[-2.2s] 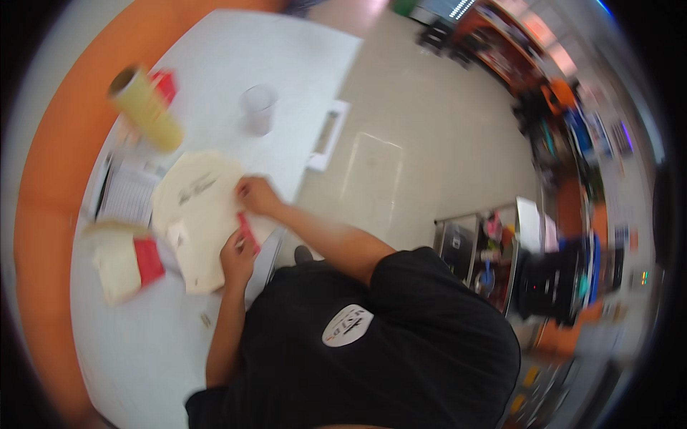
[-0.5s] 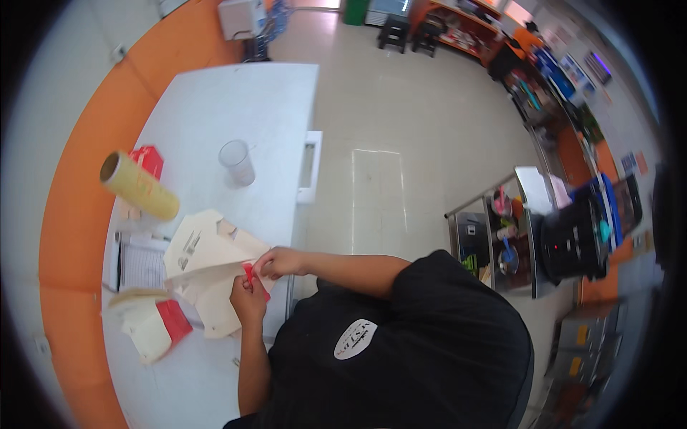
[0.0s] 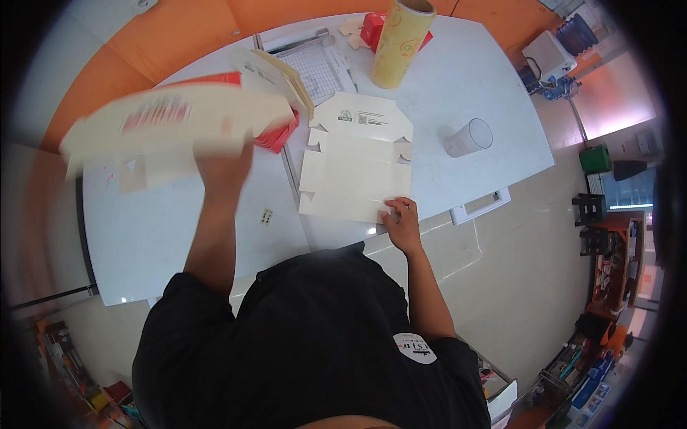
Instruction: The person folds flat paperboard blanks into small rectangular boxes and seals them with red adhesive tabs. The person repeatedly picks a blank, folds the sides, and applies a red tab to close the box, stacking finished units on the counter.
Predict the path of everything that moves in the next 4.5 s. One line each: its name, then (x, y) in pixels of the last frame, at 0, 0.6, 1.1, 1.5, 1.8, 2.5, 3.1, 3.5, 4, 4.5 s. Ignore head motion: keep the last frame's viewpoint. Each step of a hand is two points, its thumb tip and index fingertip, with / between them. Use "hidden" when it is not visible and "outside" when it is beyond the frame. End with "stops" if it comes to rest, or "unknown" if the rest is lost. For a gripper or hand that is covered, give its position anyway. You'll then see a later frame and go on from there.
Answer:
cream and red paperboard box: (177, 127) (248, 104) (259, 109) stops
left hand: (238, 111)/(237, 101) (289, 137)/(279, 113) (353, 227)/(361, 197) (355, 203)/(358, 197) (357, 178)/(359, 177) (376, 182)/(369, 184) (373, 181)/(378, 181) (380, 182)/(385, 184) (378, 199)/(377, 198) (379, 203)/(380, 201)
right hand: (383, 215)/(388, 204) (392, 213)/(412, 198) (391, 213)/(411, 199) (421, 203)/(426, 200) (398, 202)/(395, 201) (374, 221)/(372, 193) (378, 216)/(380, 207) (382, 207)/(386, 199) (403, 180)/(400, 181) (393, 174)/(394, 174)

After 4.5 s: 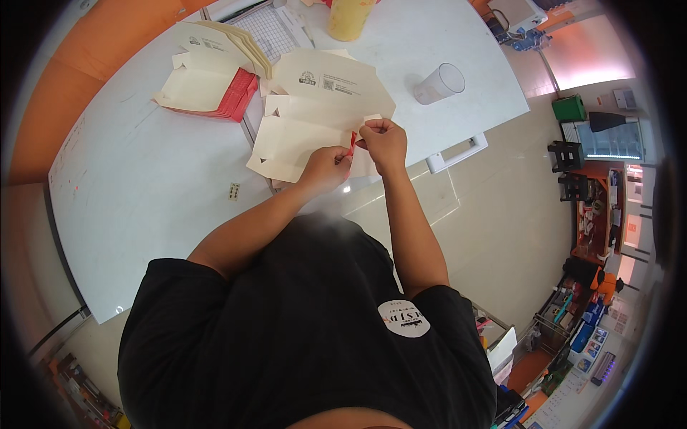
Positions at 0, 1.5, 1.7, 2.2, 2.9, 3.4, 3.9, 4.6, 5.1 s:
cream and red paperboard box: (315, 120) (196, 130) (176, 60) (200, 78) (209, 81) stops
left hand: (350, 159)/(351, 158) (263, 137)/(257, 130) (223, 80)/(215, 81) (229, 81)/(222, 81) (295, 119)/(278, 95) (322, 177)/(327, 162) (332, 169)/(333, 159) (348, 124)/(358, 122) (357, 137)/(365, 129)
right hand: (362, 127)/(363, 127) (379, 172)/(378, 167) (368, 167)/(367, 165) (382, 171)/(381, 168) (371, 166)/(390, 150) (391, 154)/(399, 151) (356, 150)/(370, 132) (357, 165)/(357, 152) (366, 150)/(368, 142)

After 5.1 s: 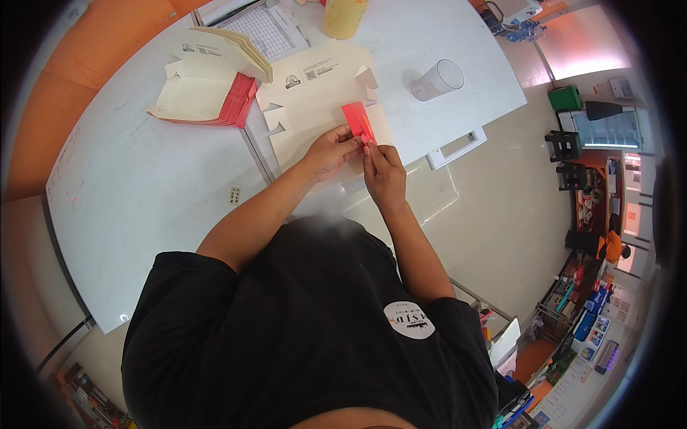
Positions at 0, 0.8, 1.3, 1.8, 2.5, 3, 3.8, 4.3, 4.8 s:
cream and red paperboard box: (316, 113) (313, 129) (318, 128) (311, 137) (271, 161) (200, 88) (182, 99) stops
cream and red paperboard box: hidden hidden hidden (324, 81) (324, 81) (326, 127) (324, 129) (322, 128) (312, 123)
stack of nested folded boxes: (216, 93) (216, 93) (216, 93) (216, 93) (216, 93) (213, 91) (193, 105) stops
left hand: (357, 137)/(364, 128) (355, 170)/(354, 169) (351, 168)/(354, 167) (353, 165)/(356, 162) (290, 212)/(279, 200) (241, 86)/(228, 95) (288, 157)/(253, 137) (309, 176)/(276, 144) (353, 150)/(331, 125)
right hand: (366, 150)/(369, 141) (382, 126)/(381, 128) (360, 134)/(361, 134) (358, 153)/(359, 146) (376, 167)/(377, 155) (361, 174)/(365, 152) (364, 172)/(390, 151) (365, 167)/(384, 141) (361, 162)/(362, 145)

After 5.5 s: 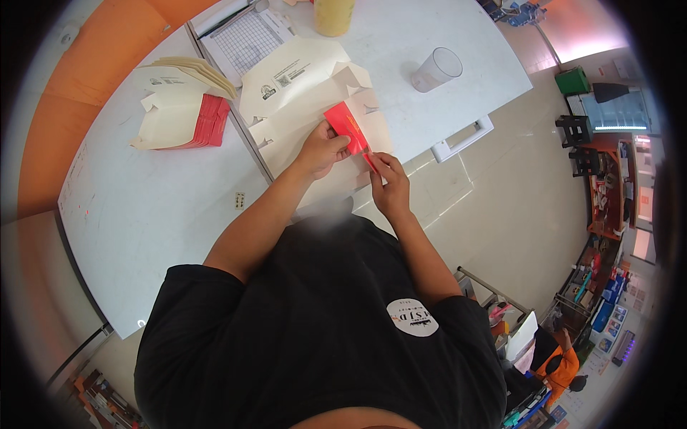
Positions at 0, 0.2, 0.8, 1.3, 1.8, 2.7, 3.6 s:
cream and red paperboard box: (304, 113) (306, 113) (314, 115) (309, 128) (314, 126) (310, 134) (121, 125)
left hand: (349, 137)/(350, 122) (351, 139)/(353, 119) (363, 153)/(363, 141) (350, 158)/(348, 147) (350, 161)/(352, 150) (352, 161)/(356, 152) (171, 108)/(166, 102)
right hand: (371, 166)/(372, 155) (363, 171)/(365, 160) (365, 156)/(368, 150) (372, 116)/(375, 114) (370, 118)/(379, 108) (358, 145)/(361, 142) (379, 168)/(375, 162)

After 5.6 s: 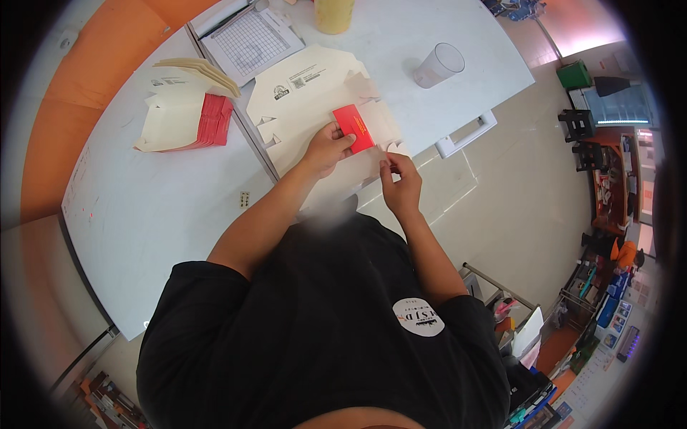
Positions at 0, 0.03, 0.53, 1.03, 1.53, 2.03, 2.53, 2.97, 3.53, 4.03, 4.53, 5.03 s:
cream and red paperboard box: (313, 120) (313, 120) (310, 117) (307, 125) (314, 128) (312, 142) (305, 144) (285, 157) (146, 162) (177, 112) (184, 112) (188, 113)
left hand: (353, 133)/(355, 125) (354, 134)/(356, 125) (358, 139)/(359, 131) (355, 153)/(352, 150) (354, 161)/(355, 158) (354, 158)/(359, 158) (353, 168)/(350, 167) (314, 189)/(312, 180) (98, 209)/(94, 176) (216, 109)/(206, 102) (235, 119)/(215, 101) (324, 175)/(326, 160)
right hand: (384, 161)/(390, 149) (382, 162)/(385, 152) (365, 158)/(364, 150) (367, 147)/(365, 144) (364, 121)/(367, 122) (361, 150)/(362, 151) (374, 174)/(361, 154) (361, 174)/(351, 156) (360, 175)/(355, 148) (366, 174)/(360, 149) (379, 147)/(397, 129) (375, 142)/(388, 123)

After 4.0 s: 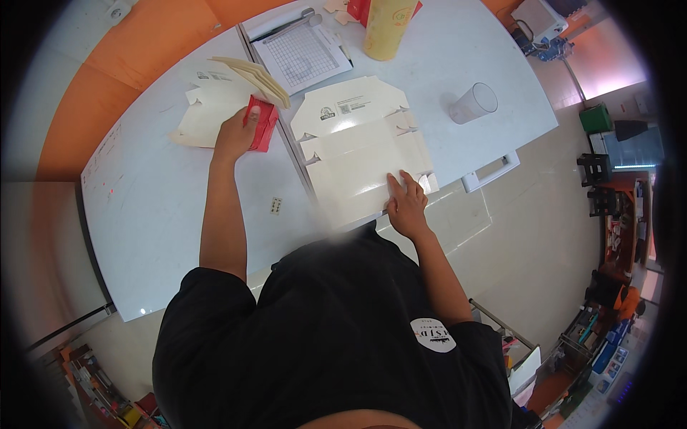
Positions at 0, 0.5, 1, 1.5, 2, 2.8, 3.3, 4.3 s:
cream and red paperboard box: (362, 150) (361, 153) (358, 146) (349, 146) (346, 146) (344, 144) (342, 146) (340, 163)
left hand: (262, 116)/(252, 107) (278, 130)/(261, 108) (354, 198)/(358, 184) (393, 156)/(384, 157) (383, 154)/(383, 152) (386, 165)/(388, 160) (382, 173)/(380, 170) (378, 175)/(380, 178)
right hand: (394, 202)/(391, 178) (409, 178)/(428, 163) (406, 173)/(421, 157) (401, 181)/(399, 164) (408, 186)/(423, 172) (393, 183)/(394, 178) (400, 163)/(401, 161) (383, 176)/(385, 176)

